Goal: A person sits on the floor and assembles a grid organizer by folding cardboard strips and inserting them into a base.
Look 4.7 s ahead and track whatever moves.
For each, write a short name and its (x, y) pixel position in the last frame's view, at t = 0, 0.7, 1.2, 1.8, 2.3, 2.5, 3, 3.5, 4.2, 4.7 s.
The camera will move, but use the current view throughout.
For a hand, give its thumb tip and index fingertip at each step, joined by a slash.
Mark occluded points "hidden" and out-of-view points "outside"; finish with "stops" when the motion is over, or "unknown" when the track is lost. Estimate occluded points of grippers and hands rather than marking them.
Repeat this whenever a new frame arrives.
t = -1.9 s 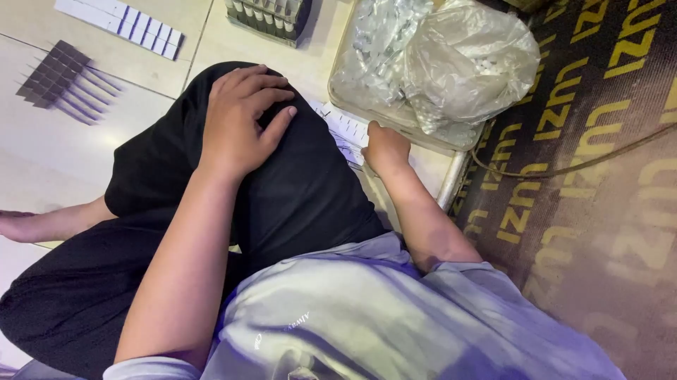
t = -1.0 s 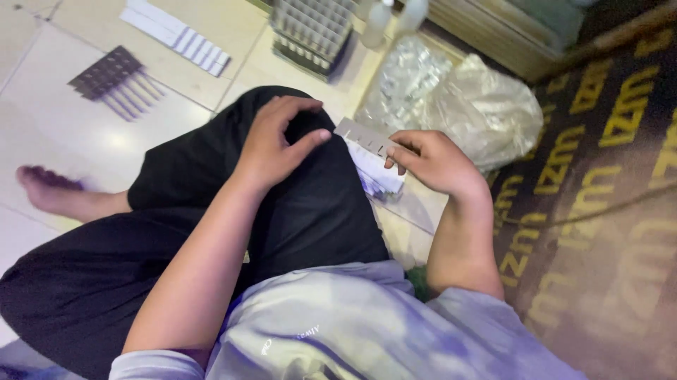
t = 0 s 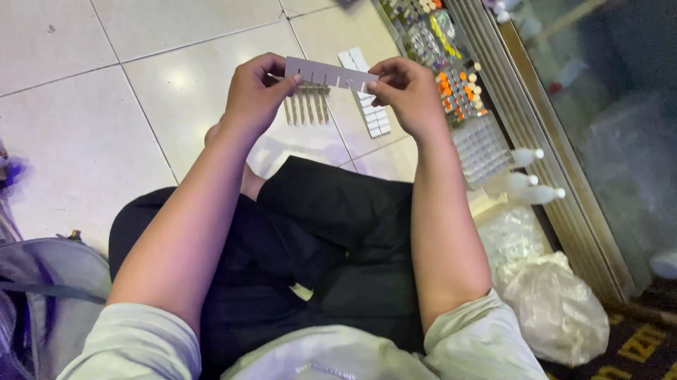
slotted cardboard strip: (331, 76) (302, 83) (302, 85) (302, 88) stops
left hand: (299, 76)/(297, 78) (273, 88)/(275, 84) (272, 87)/(273, 84) (273, 90)/(274, 86) (274, 93)/(276, 88) stops
right hand: (369, 84)/(371, 75) (332, 83)/(331, 79) (333, 85)/(330, 82) (333, 87)/(331, 86) (333, 88)/(331, 87) stops

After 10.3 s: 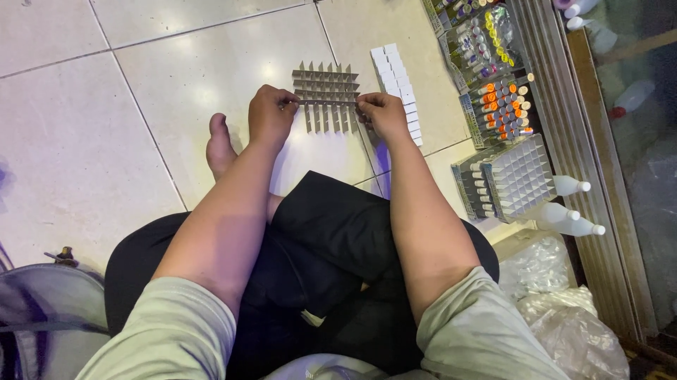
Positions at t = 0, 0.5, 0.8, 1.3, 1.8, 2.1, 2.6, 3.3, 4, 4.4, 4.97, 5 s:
slotted cardboard strip: hidden hidden hidden hidden hidden hidden hidden (457, 300) (462, 301) (513, 370) (458, 350) (452, 347)
left hand: (292, 105)/(296, 102) (293, 107)/(296, 103) (293, 108)/(296, 105) (293, 106)/(295, 103) (289, 119)/(286, 109) (315, 172)/(313, 161) (333, 233)/(334, 226) outside/(511, 379) (497, 370)/(502, 368) (485, 365)/(494, 359) (449, 352)/(451, 339) (441, 347)/(441, 336)
right hand: (360, 105)/(358, 102) (360, 105)/(358, 102) (359, 106)/(357, 103) (358, 104)/(357, 101) (376, 111)/(376, 108) (401, 150)/(398, 148) (465, 311)/(466, 278) (458, 326)/(462, 317) (465, 332)/(467, 325) outside/(505, 362) (486, 373)/(467, 362) (479, 371)/(461, 359)

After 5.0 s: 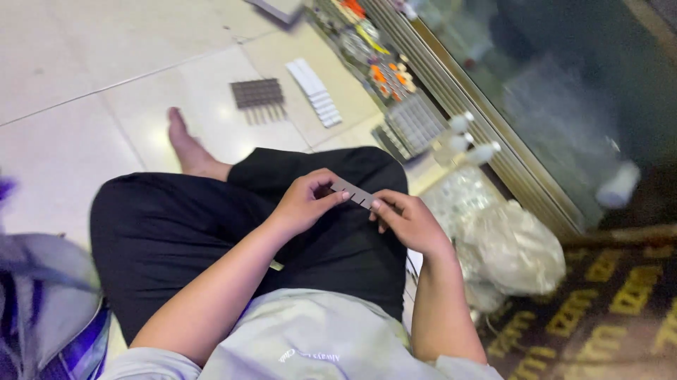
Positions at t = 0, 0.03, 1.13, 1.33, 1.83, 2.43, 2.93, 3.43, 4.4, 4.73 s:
slotted cardboard strip: (353, 193) (347, 191) (261, 95) (259, 85) (260, 91) (259, 93) (261, 97) stops
left hand: (346, 194)/(347, 187) (338, 191)/(339, 187) (235, 104)/(234, 99) (234, 93)/(232, 86) (238, 99)/(237, 96) (234, 99)/(237, 98) (235, 102)/(239, 103) stops
right hand: (376, 203)/(365, 204) (370, 201)/(359, 202) (290, 88)/(289, 88) (288, 80)/(286, 79) (287, 87)/(284, 86) (284, 87)/(285, 88) (285, 92)/(286, 92) (286, 94)/(287, 94) stops

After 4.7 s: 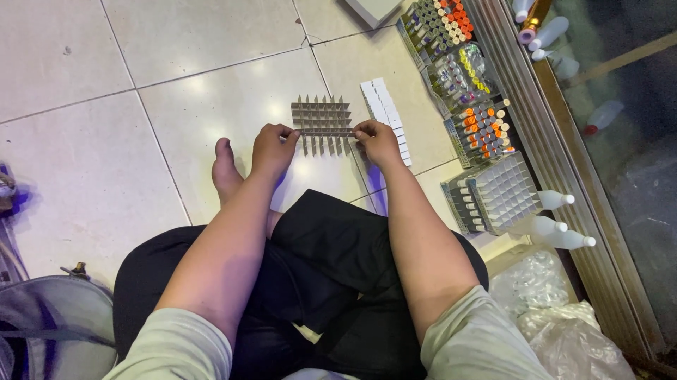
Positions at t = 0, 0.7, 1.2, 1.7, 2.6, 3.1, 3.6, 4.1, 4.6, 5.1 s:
left hand: (295, 133)/(293, 135) (296, 133)/(295, 137) (297, 134)/(295, 138) (297, 137)/(295, 139) (298, 140)/(294, 140) (296, 141)/(293, 139) (299, 144)/(293, 140) (299, 143)/(292, 139) (297, 145)/(286, 140) (328, 181)/(323, 173)
right hand: (357, 132)/(353, 131) (357, 134)/(352, 133) (357, 134)/(353, 133) (356, 136)/(352, 134) (356, 137)/(352, 135) (356, 137)/(352, 135) (356, 137)/(352, 135) (356, 137)/(352, 135) (368, 132)/(365, 129) (450, 219)/(449, 219)

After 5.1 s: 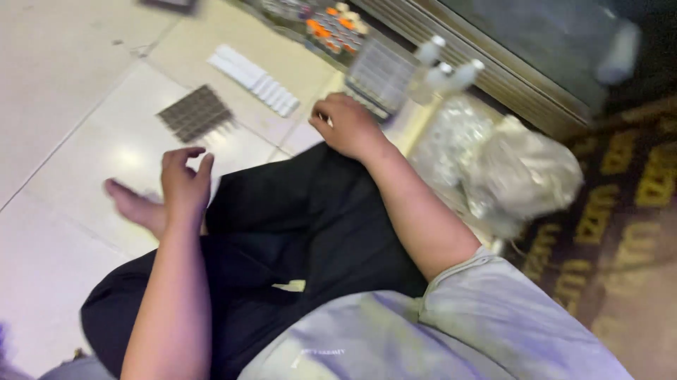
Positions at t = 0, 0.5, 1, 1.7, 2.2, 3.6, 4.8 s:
slotted cardboard strip: hidden hidden (415, 198) (420, 199) (423, 183) (253, 194) (289, 136)
left hand: (208, 156)/(201, 153) (299, 190)/(295, 184) (379, 187)/(378, 182) (399, 197)/(399, 195) (367, 202)/(362, 185) (220, 216)/(218, 212) outside
right hand: (311, 118)/(315, 120) (363, 135)/(385, 146) (432, 216)/(434, 213) (436, 222)/(440, 216) (446, 193)/(432, 194) (287, 170)/(285, 169) (321, 153)/(332, 149)

